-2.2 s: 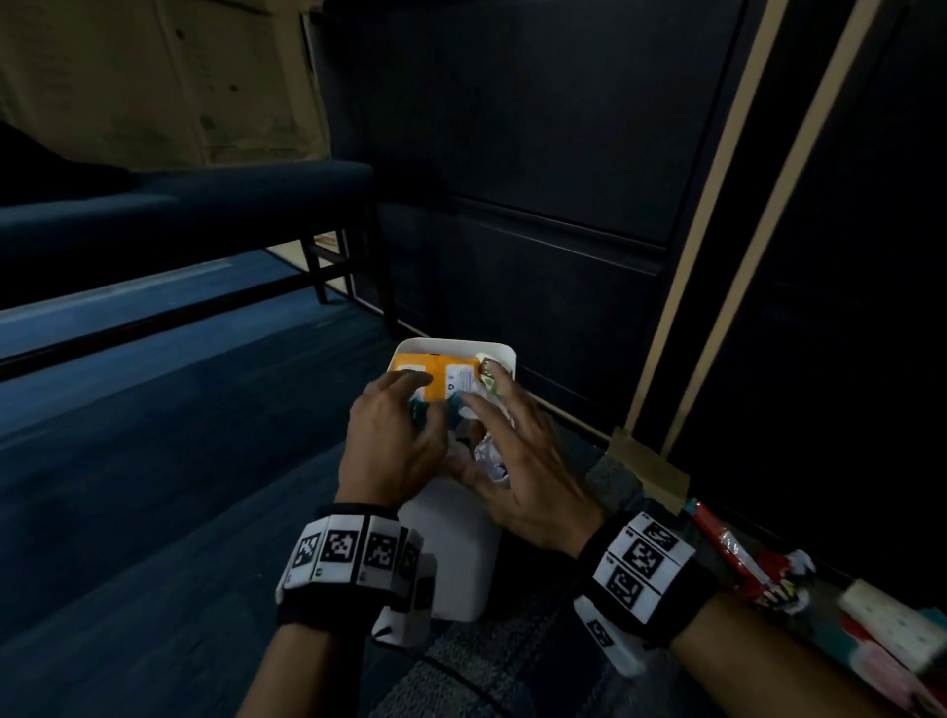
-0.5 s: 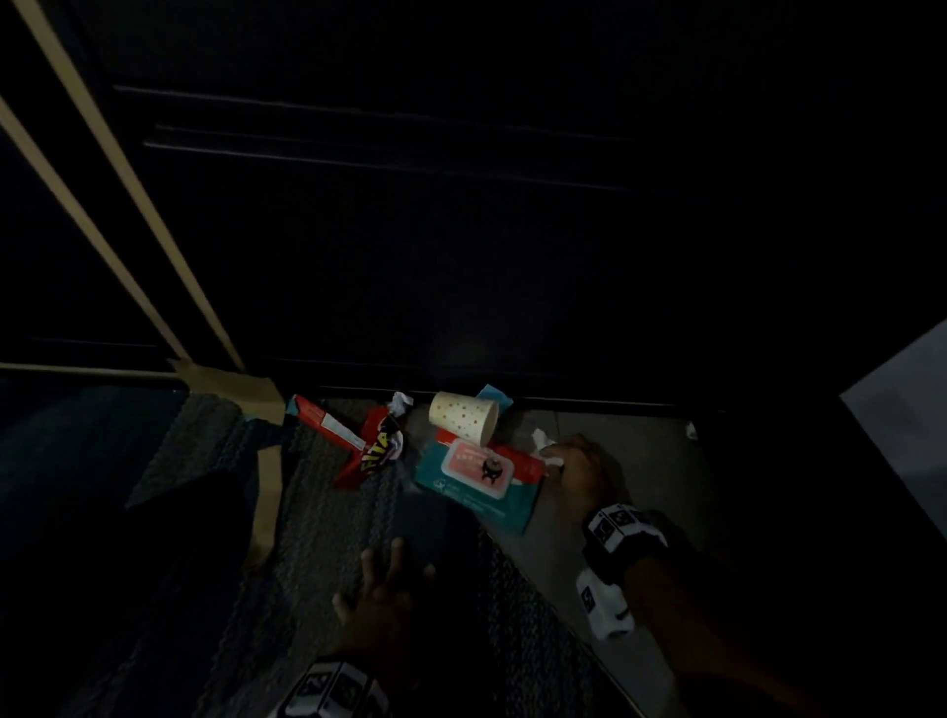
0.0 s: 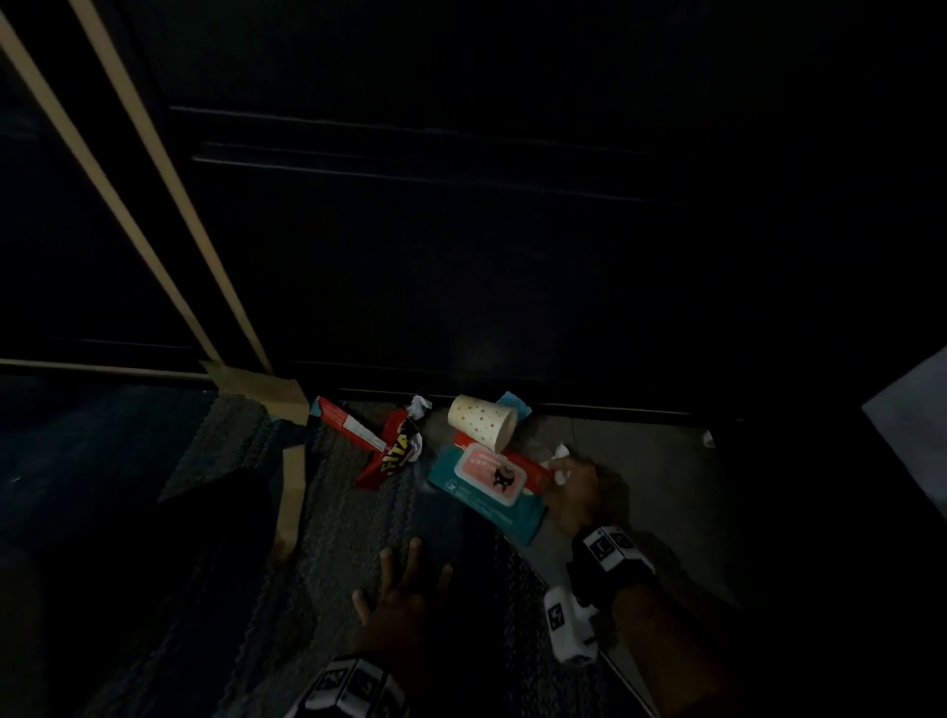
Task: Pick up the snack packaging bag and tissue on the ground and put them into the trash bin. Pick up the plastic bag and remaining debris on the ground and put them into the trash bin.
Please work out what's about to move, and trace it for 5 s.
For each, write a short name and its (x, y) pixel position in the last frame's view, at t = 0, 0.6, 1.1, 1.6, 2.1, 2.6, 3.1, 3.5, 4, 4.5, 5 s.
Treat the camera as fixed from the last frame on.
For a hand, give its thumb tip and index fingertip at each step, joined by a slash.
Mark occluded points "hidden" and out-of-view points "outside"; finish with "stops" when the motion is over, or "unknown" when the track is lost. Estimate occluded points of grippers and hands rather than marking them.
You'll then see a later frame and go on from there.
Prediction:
red and teal wet wipes pack: (490, 484) (448, 530) (356, 522) (283, 468) outside outside outside outside outside stops
flat white tissue scrap: (561, 462) (477, 469) (503, 506) (436, 423) (188, 403) outside outside hidden hidden hidden hidden
clear plastic bag: hidden hidden (301, 656) (301, 656) (301, 656) hidden hidden hidden (257, 662) (331, 614) (256, 599)
left hand: (461, 651)/(454, 567) (483, 610)/(438, 496) (308, 534)/(313, 577) (214, 422)/(226, 494) outside unknown
right hand: (541, 475)/(546, 473) (464, 510)/(463, 497) (500, 518)/(500, 524) (429, 439)/(431, 447) (171, 421)/(168, 427) outside outside outside (297, 591)/(294, 584) (384, 615)/(373, 550) (373, 563)/(372, 534)

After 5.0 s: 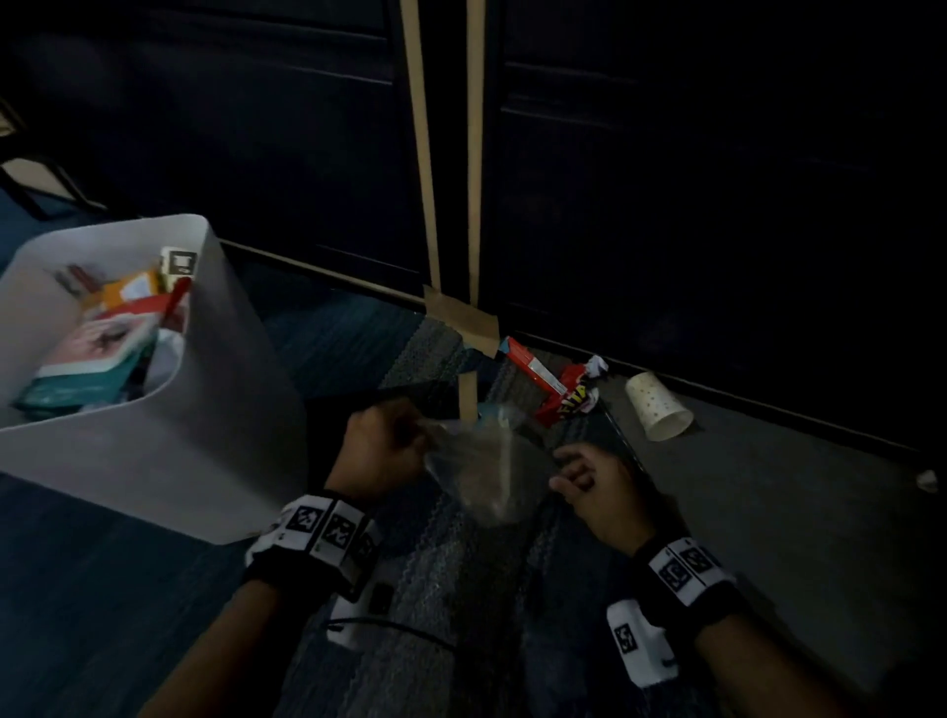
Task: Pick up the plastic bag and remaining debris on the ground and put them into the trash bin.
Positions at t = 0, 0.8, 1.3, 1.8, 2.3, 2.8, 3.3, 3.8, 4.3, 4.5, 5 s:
clear plastic bag: (488, 468) (333, 389) (91, 300) outside (128, 377) (53, 380) stops
blue paper piece: (493, 413) (400, 328) (281, 219) outside (2, 323) stops
dotted paper cup: (658, 406) (658, 406) (658, 406) (658, 406) (658, 406) (658, 406) (658, 406) (642, 381) (643, 394) (639, 390) (540, 303)
narrow cardboard strip: (468, 397) (468, 397) (468, 397) (468, 397) (468, 397) (468, 397) (468, 397) (468, 397) (487, 388) (491, 393) (443, 300)
left hand: (426, 435)/(425, 433) (305, 267)/(306, 274) outside outside (137, 379)/(158, 377) (73, 295)/(90, 249) (497, 397)/(508, 379) (523, 444)/(513, 392) (497, 433)/(486, 408) (498, 419)/(494, 409) (450, 334)/(458, 314)
right hand: (554, 481)/(555, 458) (393, 345)/(360, 351) (213, 255)/(234, 254) outside (94, 323)/(100, 321) (361, 359)/(362, 353) (520, 394)/(515, 381) (617, 413)/(609, 388) (623, 424)/(631, 405) (621, 424)/(620, 406) (525, 332)/(515, 292)

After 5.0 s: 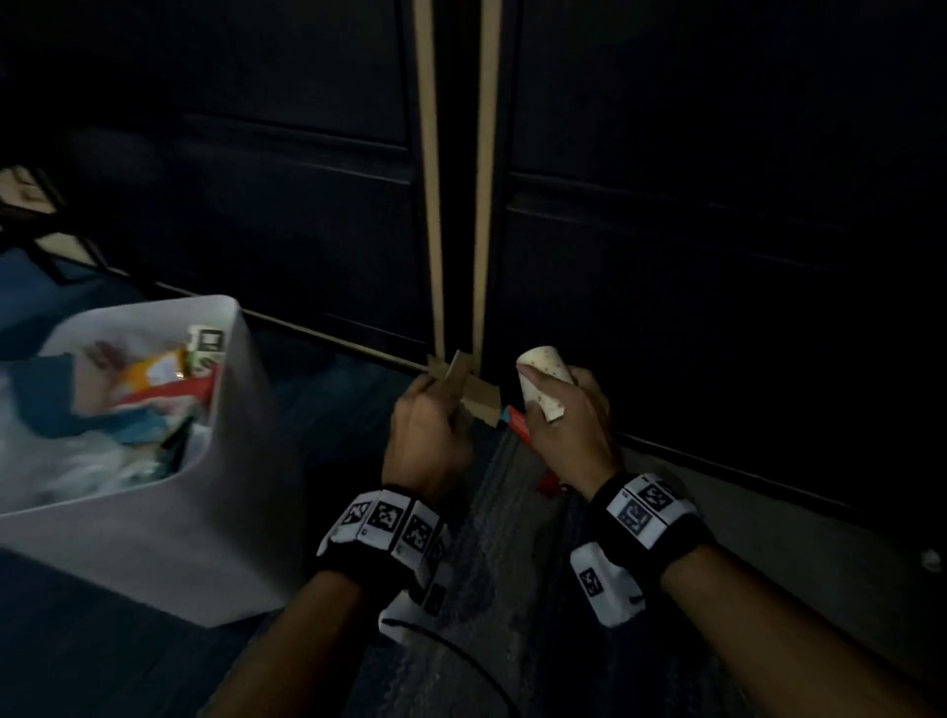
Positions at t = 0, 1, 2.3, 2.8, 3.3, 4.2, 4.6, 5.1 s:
dotted paper cup: (543, 379) (130, 336) (158, 355) stops
narrow cardboard strip: (454, 379) (39, 352) hidden hidden hidden hidden hidden hidden
red Fita cracker bag: (550, 483) (550, 483) hidden (578, 461) (567, 469) (450, 467) (360, 376) outside
crumpled white tissue: (595, 436) (595, 436) (595, 436) (595, 436) (595, 436) (579, 445) (473, 365) (174, 387)
left hand: (459, 409)/(466, 389) (83, 371)/(97, 365) (470, 431)/(475, 402) (541, 495)/(540, 460) (566, 495)/(563, 458) (452, 495)/(449, 430) (383, 413)/(354, 320) (28, 409)/outside
right hand: (530, 407)/(520, 369) (116, 371)/(98, 289) (490, 434)/(484, 380) (582, 480)/(573, 441) (581, 490)/(567, 467) (578, 447)/(566, 444) (461, 380)/(451, 335) (134, 422)/(134, 360)

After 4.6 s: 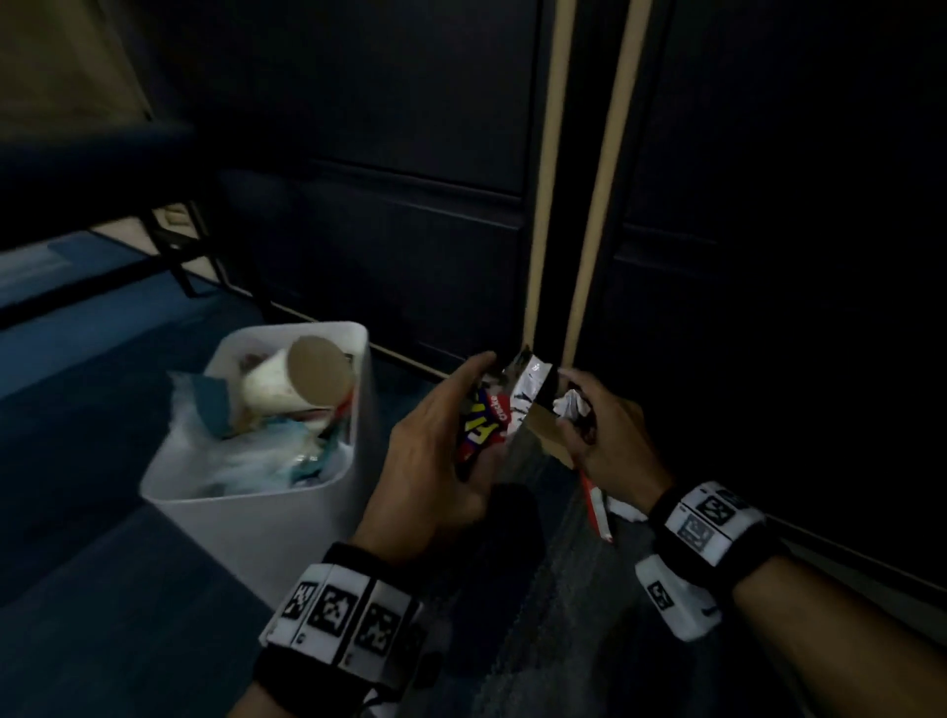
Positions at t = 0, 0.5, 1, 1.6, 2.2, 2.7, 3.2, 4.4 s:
red Fita cracker bag: (496, 410) (198, 377) (238, 399) (208, 433) stops
crumpled white tissue: (573, 406) (322, 403) (295, 415) (302, 417) stops
long red foil wrapper: (595, 506) (595, 506) (595, 506) (595, 506) (595, 506) (595, 482) (594, 508) (259, 294)
twisted white tissue: (626, 509) hidden hidden hidden (636, 504) (620, 503) (642, 530) (342, 326)
left hand: (507, 447)/(493, 357) (218, 411)/(203, 335) (260, 415)/(258, 447) (526, 486)/(537, 486) (582, 528)/(571, 519) (612, 553)/(607, 510) (567, 545)/(562, 544) (214, 299)/(216, 280)
right hand: (562, 420)/(555, 374) (298, 431)/(301, 377) (294, 431)/(286, 417) (540, 457)/(539, 453) (631, 512)/(628, 499) (625, 522)/(612, 495) (643, 530)/(633, 521) (331, 337)/(347, 326)

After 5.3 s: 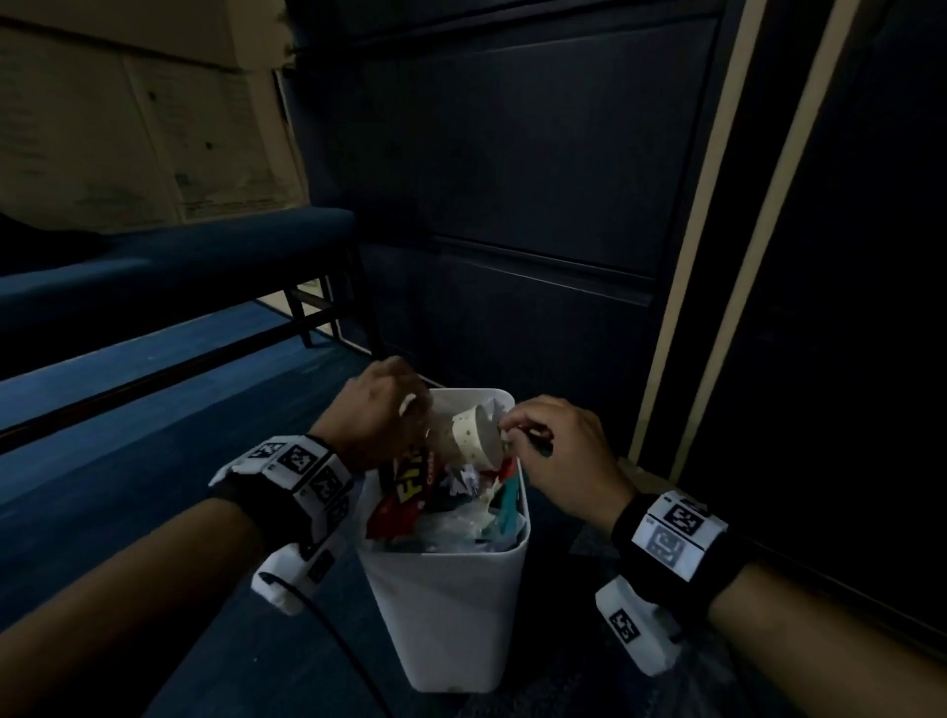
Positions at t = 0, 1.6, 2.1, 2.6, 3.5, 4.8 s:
large brown cardboard piece: hidden (666, 504) (664, 524) (683, 511) (464, 390) (448, 378)
right hand: (514, 434)/(502, 432) (668, 538)/(675, 523) (699, 531)/(707, 520) (710, 501)/(709, 500) (471, 366)/(471, 364) unknown

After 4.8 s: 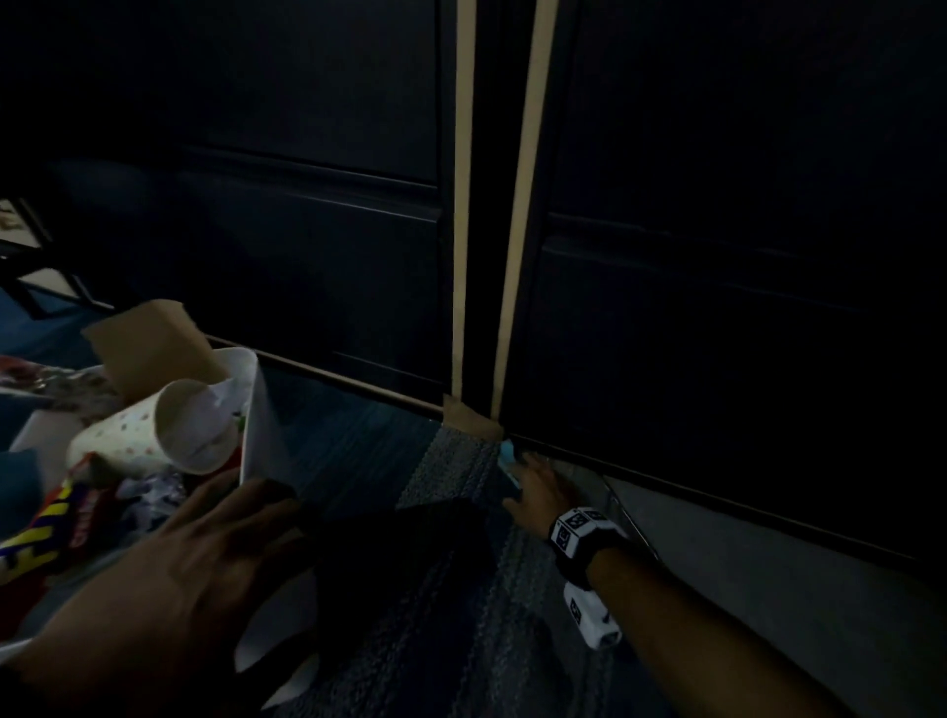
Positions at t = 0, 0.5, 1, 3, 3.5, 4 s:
small blue scrap: (507, 457) hidden hidden (200, 434) stops

